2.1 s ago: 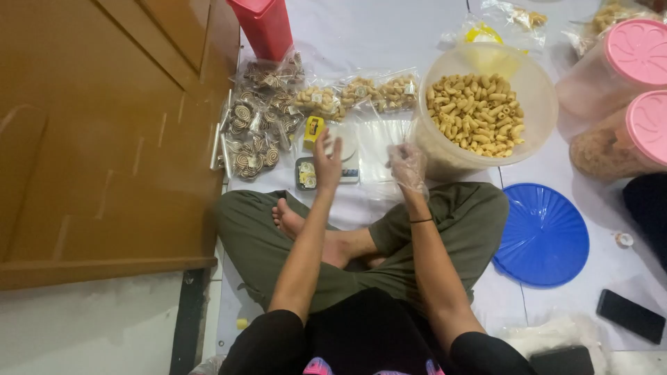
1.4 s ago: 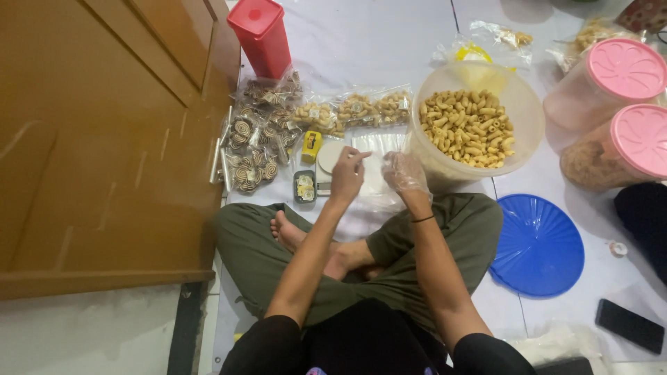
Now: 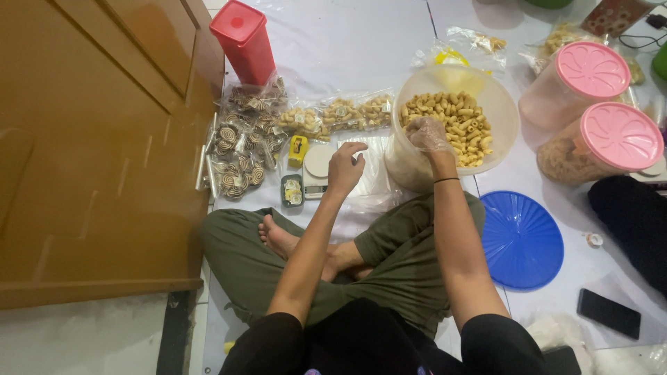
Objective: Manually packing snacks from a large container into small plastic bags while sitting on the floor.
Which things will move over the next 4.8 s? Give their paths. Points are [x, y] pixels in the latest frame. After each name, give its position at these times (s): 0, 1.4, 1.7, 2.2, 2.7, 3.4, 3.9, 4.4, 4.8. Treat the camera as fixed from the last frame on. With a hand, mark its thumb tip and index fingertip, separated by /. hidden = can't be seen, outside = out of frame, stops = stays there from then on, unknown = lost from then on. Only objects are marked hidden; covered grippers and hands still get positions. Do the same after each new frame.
right hand: [405, 134]/[405, 129] [373, 144]/[361, 137] [371, 148]/[366, 148] [370, 162]/[366, 149] [416, 147]/[421, 140] [420, 127]/[421, 121] [382, 157]/[367, 149] [376, 163]/[370, 148] [410, 120]/[411, 112]

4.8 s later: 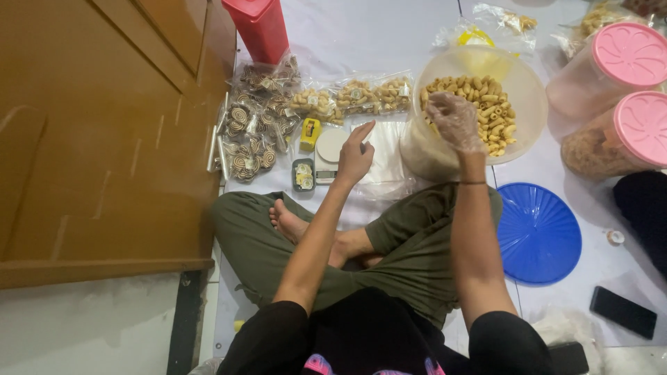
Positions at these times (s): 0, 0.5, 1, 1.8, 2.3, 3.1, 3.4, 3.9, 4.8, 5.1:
right hand: [425, 105]/[426, 96] [431, 132]/[432, 132] [406, 126]/[401, 111] [431, 115]/[431, 114] [423, 132]/[427, 128] [434, 128]/[430, 122] [432, 97]/[429, 91] [387, 146]/[381, 137] [412, 118]/[416, 114] [438, 140]/[428, 131]

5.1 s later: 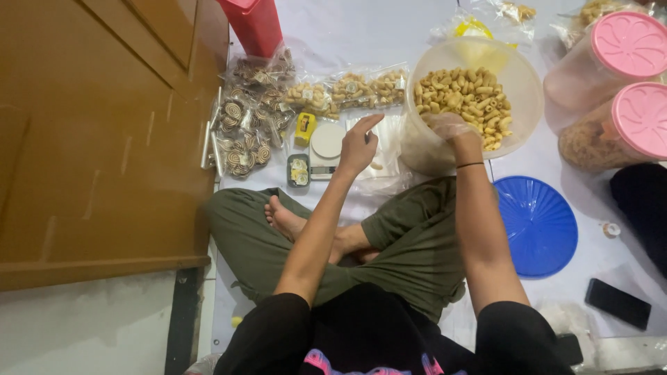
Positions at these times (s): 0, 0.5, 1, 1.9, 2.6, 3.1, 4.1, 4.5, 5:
left hand: [370, 137]/[385, 116] [366, 134]/[380, 113] [367, 132]/[380, 112] [371, 134]/[382, 112] [366, 133]/[375, 109] [363, 133]/[372, 110] [367, 135]/[375, 112] stops
right hand: [438, 133]/[427, 124] [414, 131]/[417, 125] [422, 144]/[424, 141] [425, 111]/[423, 108] [386, 126]/[377, 113] [421, 102]/[422, 104] [425, 86]/[420, 76] [383, 138]/[375, 134] [378, 143]/[372, 130]

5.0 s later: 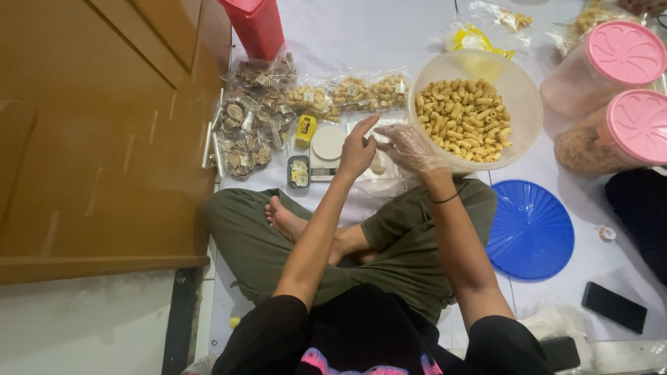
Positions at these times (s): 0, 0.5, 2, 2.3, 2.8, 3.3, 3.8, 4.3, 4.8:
right hand: [381, 145]/[375, 132] [428, 124]/[426, 121] [383, 140]/[379, 138] [384, 151]/[378, 147] [426, 137]/[428, 129] [420, 136]/[418, 133] [420, 138]/[416, 131] [434, 118]/[432, 107] [441, 113]/[441, 103]

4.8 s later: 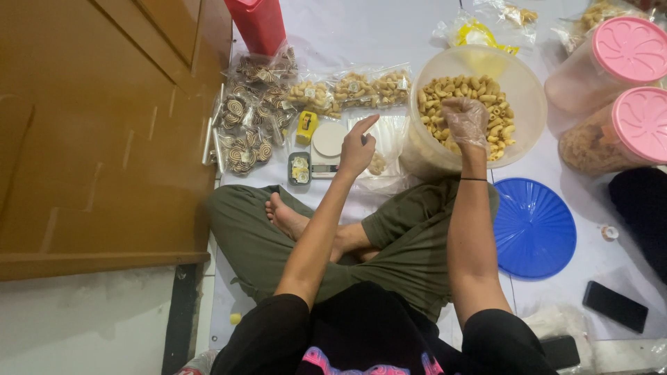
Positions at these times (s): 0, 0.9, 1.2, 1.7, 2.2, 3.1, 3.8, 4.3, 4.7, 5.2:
golden snack roll: hidden hidden hidden hidden [423, 120] [423, 100] [375, 145] hidden hidden hidden
right hand: [442, 111]/[443, 100] [380, 126]/[378, 120] [382, 137]/[375, 130] [444, 138]/[451, 115] [419, 128]/[417, 115] [419, 106]/[424, 91] [397, 116]/[391, 106] [440, 134]/[435, 124] [434, 125]/[431, 121] [444, 94]/[443, 89]

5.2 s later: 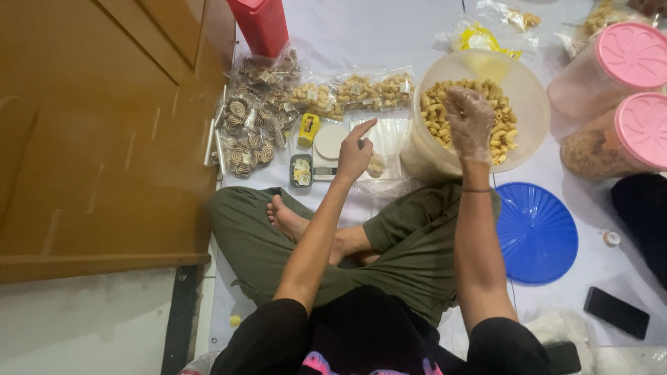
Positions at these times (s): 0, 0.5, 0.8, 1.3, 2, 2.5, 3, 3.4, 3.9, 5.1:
right hand: [447, 99]/[446, 94] [384, 149]/[381, 143] [421, 117]/[418, 107] [428, 137]/[428, 129] [451, 107]/[449, 92] [381, 134]/[376, 123] [435, 107]/[430, 94] [434, 138]/[431, 127] [433, 131]/[426, 128] [377, 134]/[370, 125]

